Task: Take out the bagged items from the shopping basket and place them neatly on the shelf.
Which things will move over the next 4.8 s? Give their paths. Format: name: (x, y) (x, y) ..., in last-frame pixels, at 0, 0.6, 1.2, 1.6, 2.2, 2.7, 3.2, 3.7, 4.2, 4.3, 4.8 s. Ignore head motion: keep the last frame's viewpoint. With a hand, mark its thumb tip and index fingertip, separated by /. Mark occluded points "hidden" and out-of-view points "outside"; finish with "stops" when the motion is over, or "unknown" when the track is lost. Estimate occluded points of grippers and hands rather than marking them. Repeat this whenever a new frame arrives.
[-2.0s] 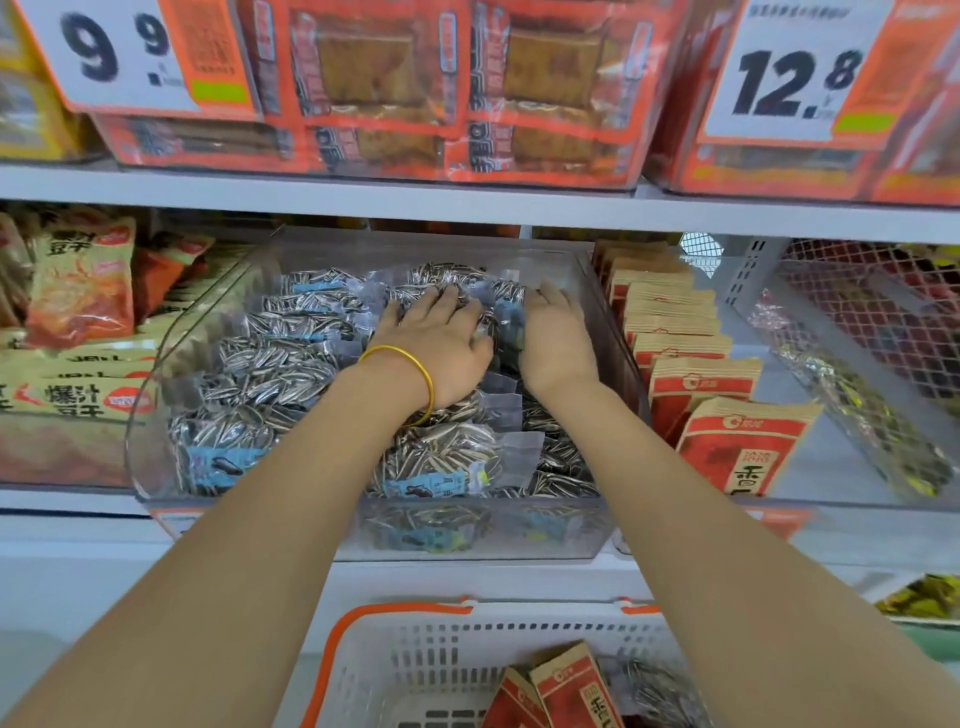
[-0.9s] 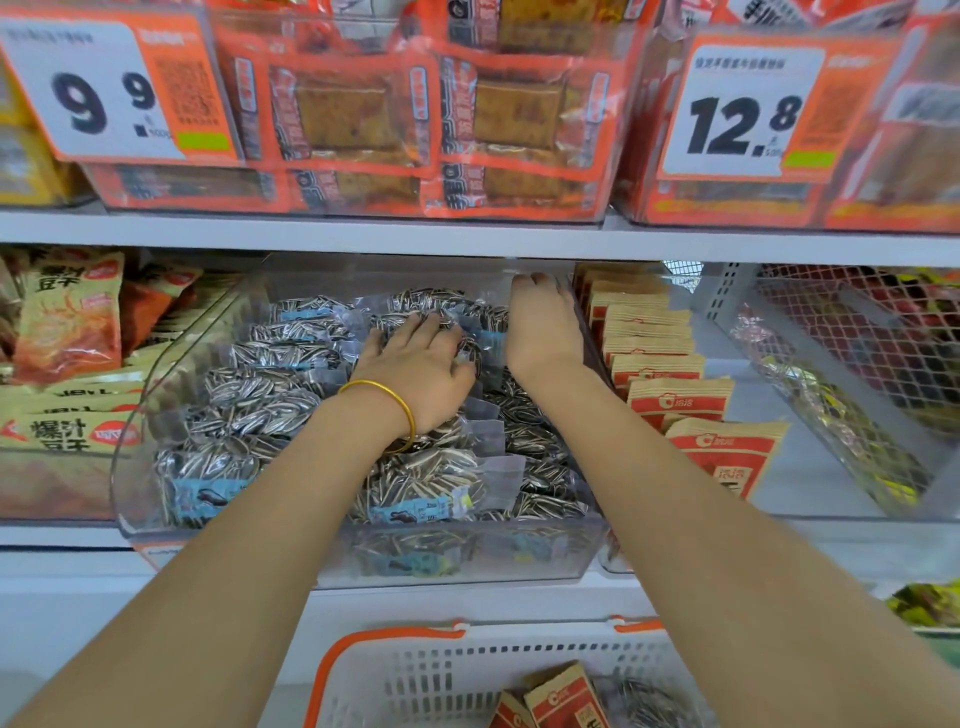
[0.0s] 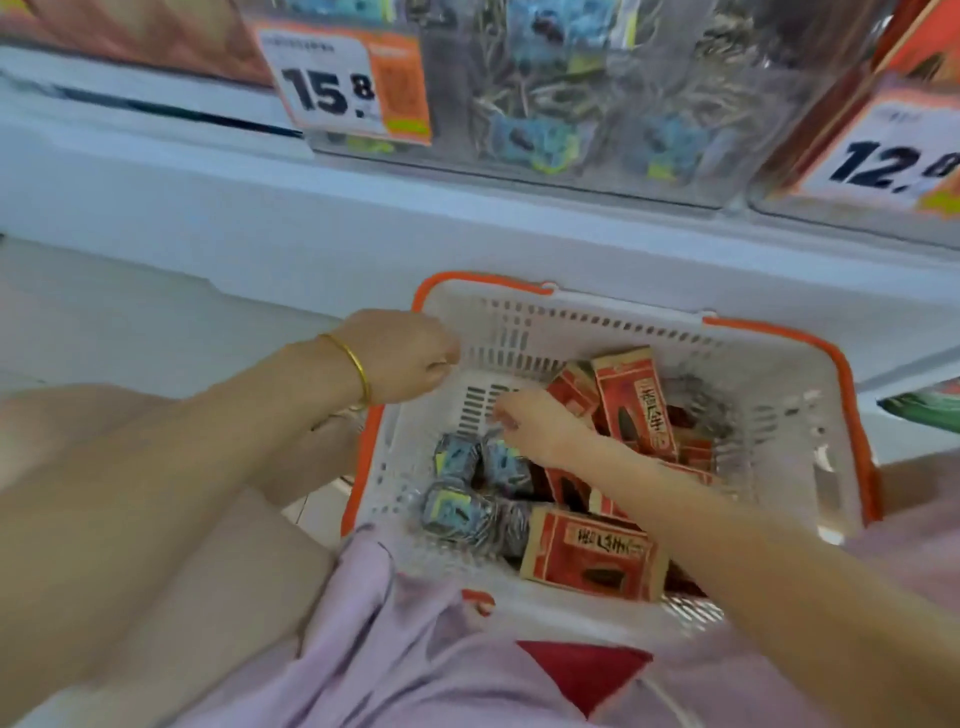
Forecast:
clear bag of sunflower seeds with blue label: (458, 513) (466, 521) (550, 351) (572, 323) (534, 319) (499, 327) (518, 347) (524, 342) (557, 348) (593, 321) (682, 260)
clear bag of sunflower seeds with blue label: (516, 528) (512, 538) (535, 428) (540, 401) (614, 371) (635, 304) (617, 336) (630, 340) (635, 368) (640, 379) (680, 343)
left hand: (455, 352)/(461, 351) (464, 372)/(460, 366) (545, 356)/(536, 342) (555, 314)/(557, 291) (531, 283)/(517, 287) (500, 267)/(503, 288) (590, 294)/(565, 296) (584, 278)/(568, 300) (636, 338)/(608, 304) (622, 398)/(635, 293) (682, 347)/(703, 179)
right hand: (506, 426)/(497, 419) (478, 527)/(483, 478) (553, 379)/(556, 355) (577, 403)/(552, 356) (633, 337)/(634, 341) (633, 347)/(674, 338) (643, 355)/(677, 352) (663, 340)/(644, 299) (657, 366)/(642, 310) (661, 379)/(650, 305) (707, 368)/(725, 277)

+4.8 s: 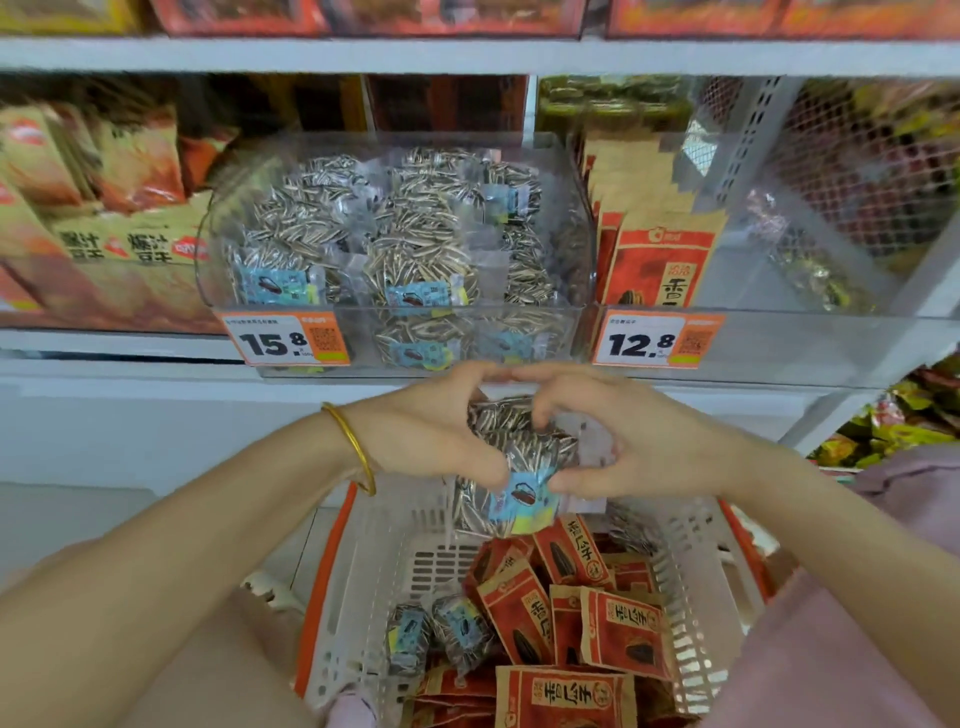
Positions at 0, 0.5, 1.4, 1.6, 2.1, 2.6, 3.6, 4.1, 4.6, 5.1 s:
clear bag of sunflower seeds with blue label: (502, 425) (507, 226) (496, 185) (496, 190) (494, 204) (486, 162) hidden hidden hidden hidden
clear bag of sunflower seeds with blue label: (518, 477) (521, 263) (508, 210) (505, 217) (505, 226) (506, 210) stops
clear bag of sunflower seeds with blue label: (408, 636) (408, 636) (408, 636) (408, 636) (408, 636) (408, 636) (408, 636) (407, 633) (450, 521) (490, 498)
clear bag of sunflower seeds with blue label: (462, 629) (462, 629) (462, 629) (462, 629) (462, 629) (462, 629) (471, 628) (417, 650) (473, 547) (567, 475)
left hand: (515, 480)/(525, 367) (535, 258)/(519, 87) (458, 197)/(444, 164) (457, 196)/(443, 167) (459, 203)/(443, 168) (393, 187)/(419, 168) (348, 536)/(352, 527) (353, 537)/(355, 531) (424, 483)/(410, 471) (494, 474)/(494, 479)
right hand: (543, 491)/(537, 430) (520, 299)/(501, 192) (509, 227)/(514, 145) (507, 232)/(511, 157) (526, 219)/(520, 168) (531, 198)/(501, 162) (446, 623)/(444, 600) (402, 624)/(408, 593) (484, 526)/(478, 498) (580, 451)/(587, 431)

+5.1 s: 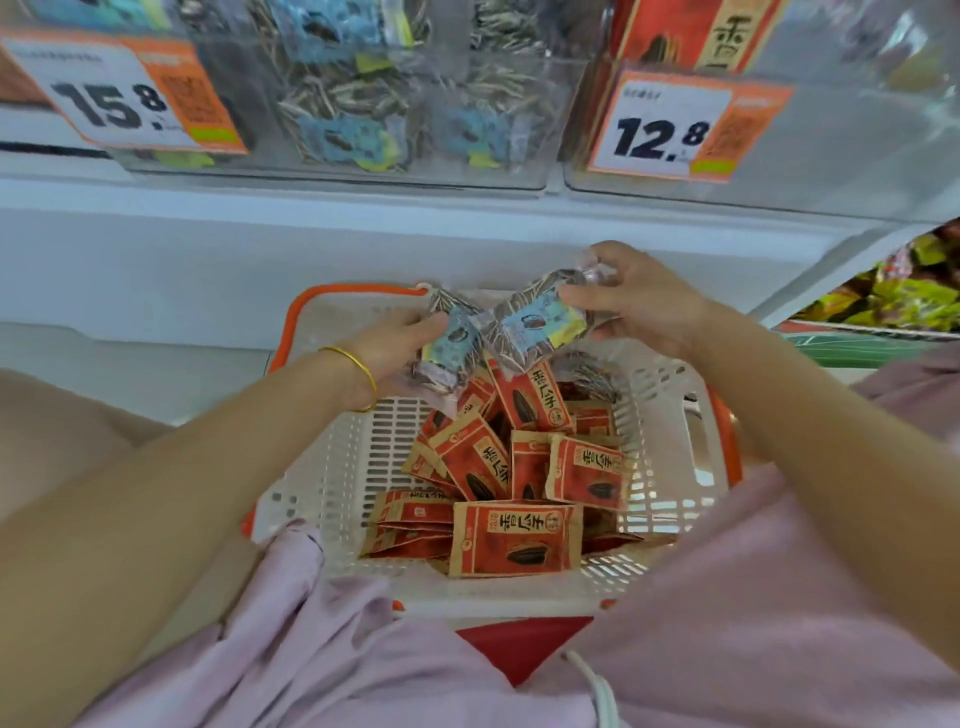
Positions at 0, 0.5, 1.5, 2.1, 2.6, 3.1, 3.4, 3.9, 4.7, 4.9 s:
clear bag of sunflower seeds with blue label: (449, 345) (453, 339) (466, 315) outside outside outside outside outside outside outside
clear bag of sunflower seeds with blue label: (540, 320) (518, 350) (498, 297) outside outside outside outside outside outside outside
left hand: (454, 318)/(455, 325) (450, 311)/(477, 324) (480, 276)/(478, 278) outside outside outside outside outside outside outside
right hand: (558, 294)/(569, 271) (536, 321)/(527, 313) (526, 331)/(546, 312) (531, 58)/outside outside outside outside outside outside outside

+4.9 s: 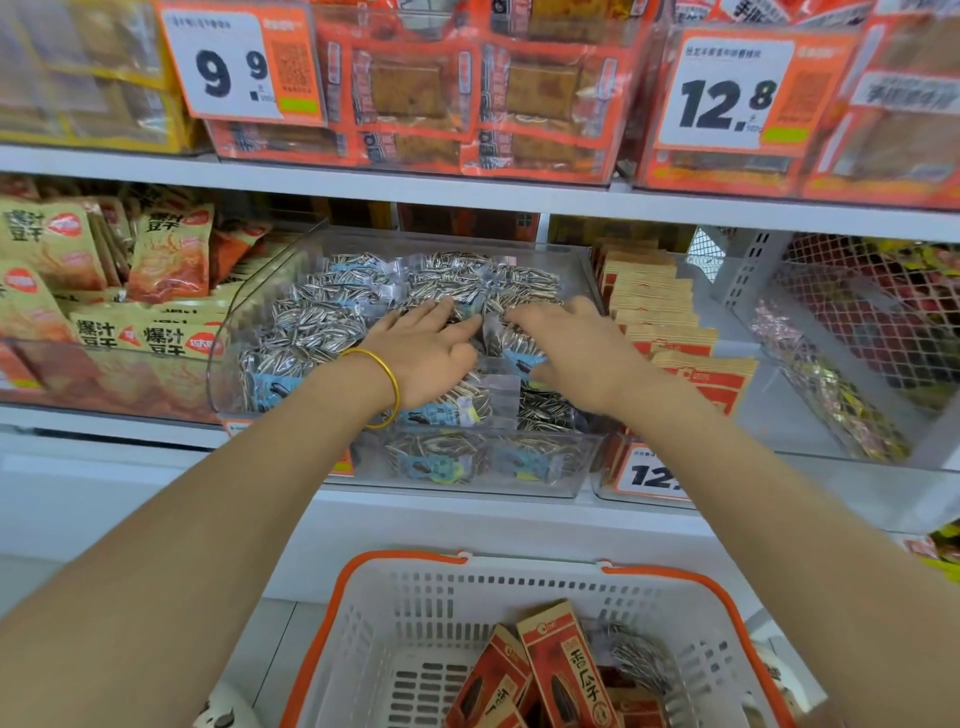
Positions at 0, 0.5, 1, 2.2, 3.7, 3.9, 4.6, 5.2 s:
clear bag of sunflower seeds with blue label: (516, 330) (521, 334) (542, 341) (542, 341) hidden hidden hidden hidden
clear bag of sunflower seeds with blue label: (523, 350) (528, 367) (542, 384) (549, 378) (549, 378) (549, 378) hidden hidden
clear bag of sunflower seeds with blue label: (633, 656) (633, 656) (633, 656) (633, 656) (576, 571) (551, 568) (557, 358) (524, 390)
left hand: (464, 339)/(478, 308) (465, 339)/(478, 305) (465, 338)/(481, 307) (542, 613)/(553, 593) (547, 549)/(555, 517) (570, 522)/(559, 480) (473, 350)/(479, 319) (463, 348)/(475, 314)
right hand: (536, 363)/(509, 304) (547, 381)/(495, 302) (568, 366)/(560, 347) (632, 574)/(611, 566) (598, 598)/(575, 540) (611, 509)/(613, 440) (581, 337)/(578, 298) (567, 388)/(547, 350)

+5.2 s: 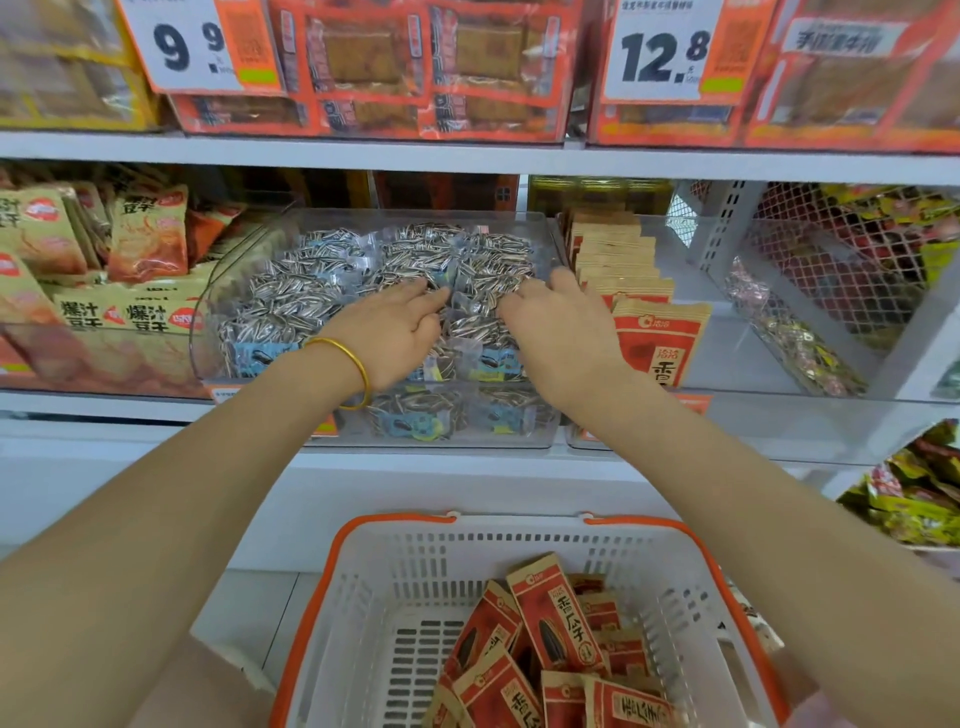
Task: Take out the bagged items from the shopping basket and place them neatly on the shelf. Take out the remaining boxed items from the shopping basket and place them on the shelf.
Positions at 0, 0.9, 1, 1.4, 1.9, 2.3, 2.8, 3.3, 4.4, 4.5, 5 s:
red and tan sunflower seed packet: (554, 614) (554, 614) (554, 614) (546, 611) (525, 652) (524, 660) (524, 623) (593, 594) (663, 282) (662, 279) (650, 264)
red and tan sunflower seed packet: hidden hidden hidden hidden (543, 615) (541, 616) (556, 607) (647, 573) (666, 276) (663, 272) (651, 257)
left hand: (433, 310)/(445, 279) (500, 571)/(497, 567) (498, 569)/(501, 566) (480, 622)/(473, 635) (493, 644)/(495, 620) (486, 655)/(489, 647) (523, 594)/(519, 600) (593, 506)/(586, 508) (662, 254)/(651, 228) (657, 254)/(646, 227) (651, 255)/(645, 230)
right hand: (532, 341)/(512, 307) (566, 600)/(568, 595) (561, 620)/(568, 586) (570, 628)/(577, 607) (572, 623)/(572, 606) (562, 617)/(572, 600) (559, 571)/(558, 572) (650, 520)/(617, 506) (646, 309)/(678, 257) (646, 305)/(678, 251) (623, 299)/(669, 277)

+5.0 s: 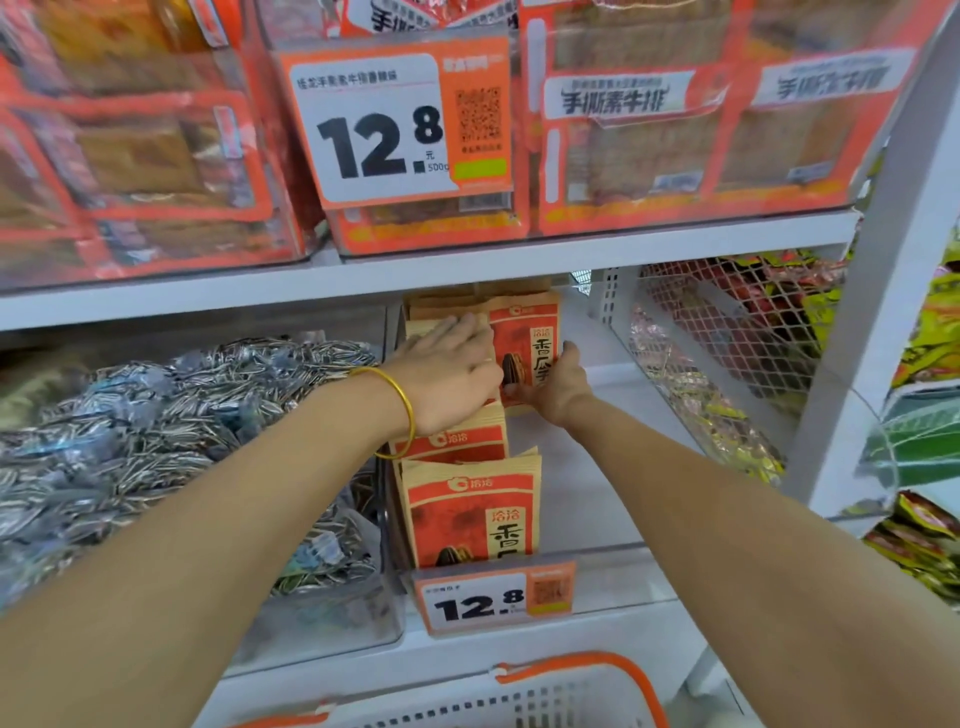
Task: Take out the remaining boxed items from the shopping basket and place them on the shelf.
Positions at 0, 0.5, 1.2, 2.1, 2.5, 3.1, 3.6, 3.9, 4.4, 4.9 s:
red and tan sunflower seed packet: (523, 345) (520, 408) (520, 408) (520, 408) (520, 408) (520, 408) hidden hidden hidden hidden
red and tan sunflower seed packet: outside outside outside outside outside (741, 498) (540, 372) (533, 370) (530, 389) hidden
red and tan sunflower seed packet: hidden outside outside outside outside (644, 485) (535, 356) (528, 353) hidden hidden
left hand: (492, 359)/(491, 320) (416, 628)/(485, 541) outside outside outside (550, 479)/(547, 482) (498, 392)/(491, 349) (503, 399)/(487, 353) (515, 378)/(497, 362) outside
right hand: (503, 388)/(555, 350) (604, 589)/(593, 538) outside outside outside (701, 500)/(644, 444) (529, 413)/(568, 349) (516, 421)/(553, 360) (535, 398)/(599, 325) outside

